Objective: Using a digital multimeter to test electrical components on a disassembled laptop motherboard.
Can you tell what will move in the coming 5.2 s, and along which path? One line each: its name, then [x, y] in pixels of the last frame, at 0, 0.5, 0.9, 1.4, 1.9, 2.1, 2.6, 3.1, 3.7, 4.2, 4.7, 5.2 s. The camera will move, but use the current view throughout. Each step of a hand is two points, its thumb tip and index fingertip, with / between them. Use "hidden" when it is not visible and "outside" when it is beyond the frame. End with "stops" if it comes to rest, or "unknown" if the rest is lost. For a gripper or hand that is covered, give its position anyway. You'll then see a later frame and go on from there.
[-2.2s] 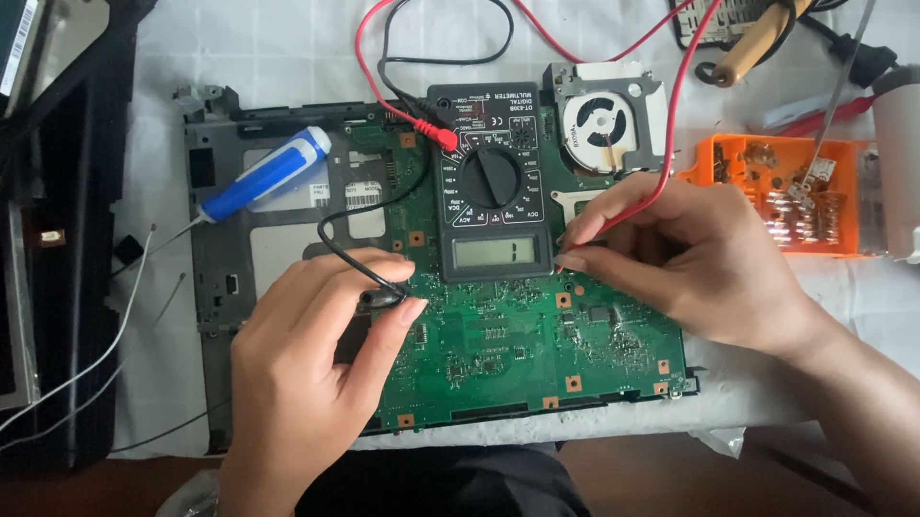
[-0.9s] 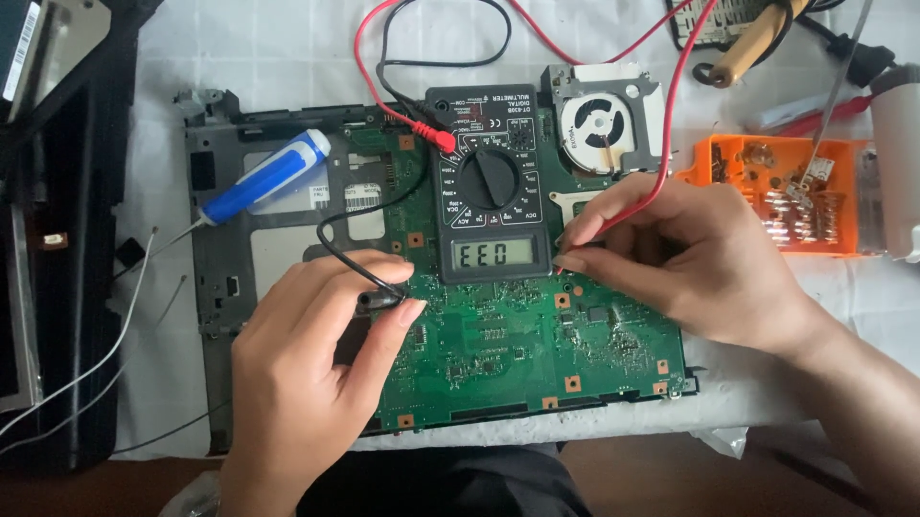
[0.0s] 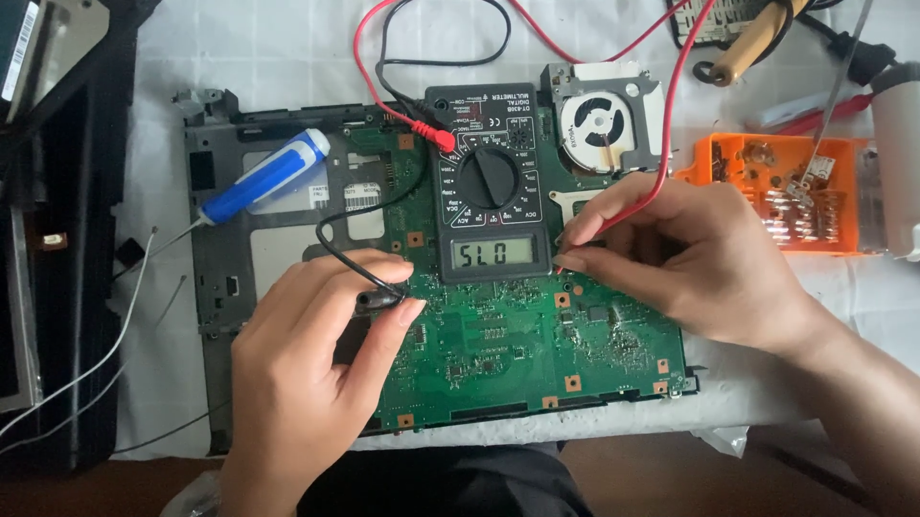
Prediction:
red multimeter test lead: [586, 238] [587, 238] [587, 239] [588, 238] [589, 239] [589, 239] [589, 238] [587, 238] [587, 238] [588, 240] [601, 236] [581, 268]
right hand: [571, 268]/[574, 246] [571, 267]/[576, 247] [571, 267]/[575, 248] [571, 267]/[573, 247] [572, 267]/[574, 247] [571, 267]/[576, 248] [572, 267]/[574, 248] [572, 267]/[575, 247] [570, 268]/[574, 249] [570, 266]/[575, 250] [597, 258]/[612, 229] [563, 289]/[566, 279]

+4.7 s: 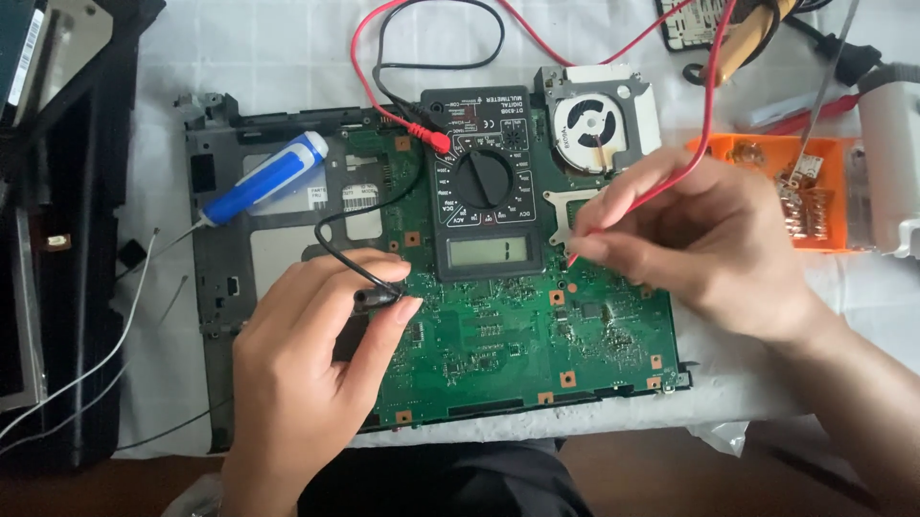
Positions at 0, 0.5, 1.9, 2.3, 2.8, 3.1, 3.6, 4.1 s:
red multimeter test lead: [594, 234] [574, 265] [568, 267] [567, 266] [600, 262] [594, 269] [559, 268] [560, 271]
right hand: [590, 255]/[604, 227] [557, 286]/[560, 276] [552, 293]/[550, 275] [550, 289]/[554, 274] [602, 282]/[623, 266] [596, 285]/[613, 270] [544, 288]/[562, 274] [545, 290]/[565, 279]

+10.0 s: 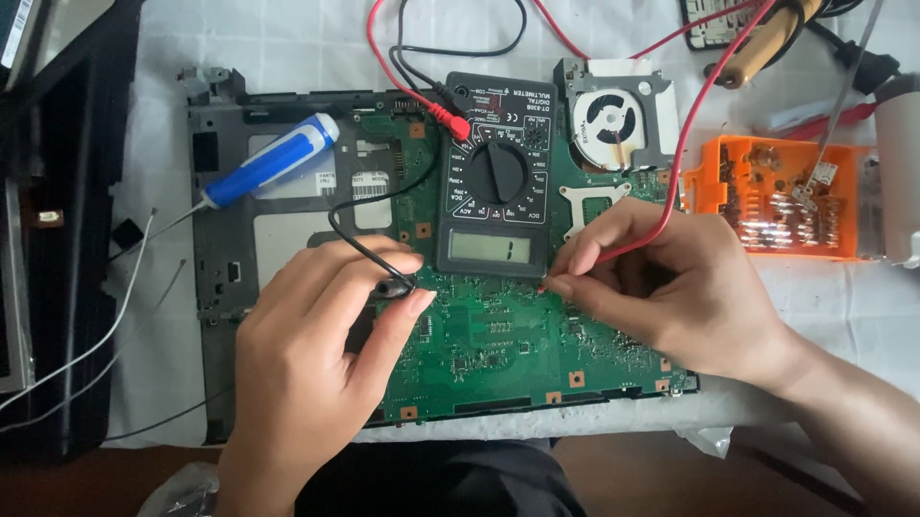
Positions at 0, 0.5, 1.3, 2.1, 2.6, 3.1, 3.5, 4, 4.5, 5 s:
red multimeter test lead: [576, 269] [578, 270] [578, 269] [578, 268] [588, 274] [601, 282] stops
right hand: [559, 289]/[574, 281] [557, 289]/[573, 282] [558, 288]/[572, 283] [557, 288]/[572, 283] [566, 299]/[586, 291] [573, 307]/[585, 309] stops

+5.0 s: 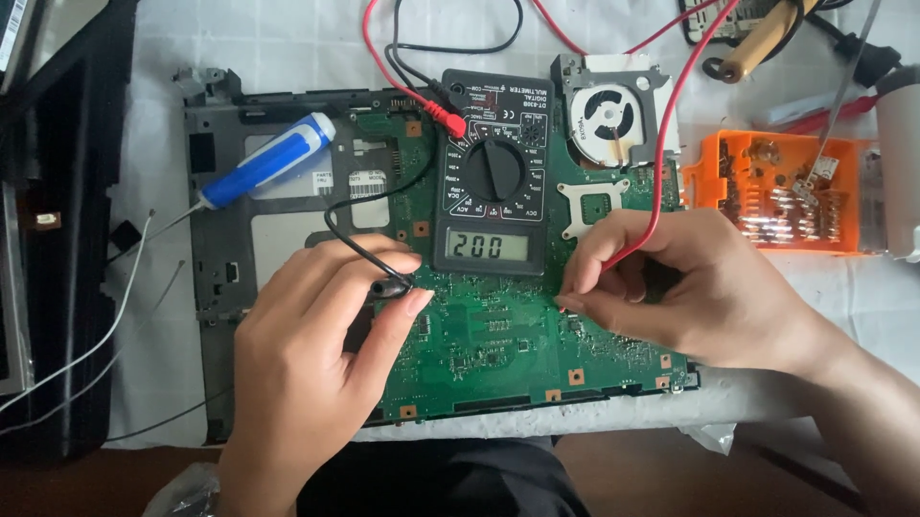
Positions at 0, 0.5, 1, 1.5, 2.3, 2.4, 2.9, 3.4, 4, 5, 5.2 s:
red multimeter test lead: [592, 277] [593, 277] [593, 277] [594, 276] [578, 276] [569, 281] [568, 302] [553, 302] [547, 299] stops
right hand: [568, 303]/[581, 307] [568, 304]/[584, 307] [568, 302]/[583, 306] [567, 302]/[583, 307] [560, 301]/[575, 282] [553, 306]/[558, 285] [556, 320]/[541, 298] [560, 313]/[547, 306] [554, 312]/[549, 295] stops

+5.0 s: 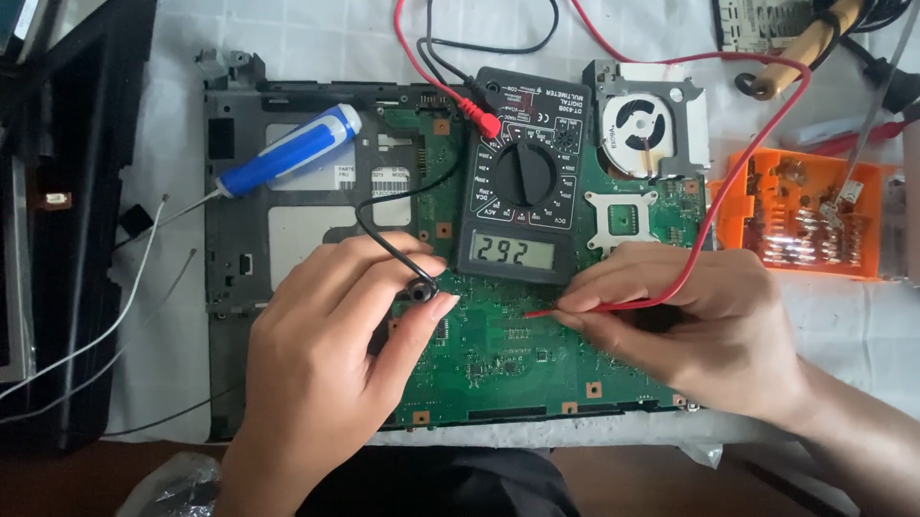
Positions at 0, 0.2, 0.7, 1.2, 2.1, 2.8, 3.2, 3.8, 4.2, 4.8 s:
right hand: [572, 323]/[569, 306] [573, 320]/[570, 310] [576, 321]/[571, 306] [571, 323]/[569, 307] [573, 321]/[567, 308] [572, 322]/[570, 307] [573, 322]/[571, 308] [574, 322]/[571, 308] [569, 336]/[568, 327] [568, 332]/[567, 327]

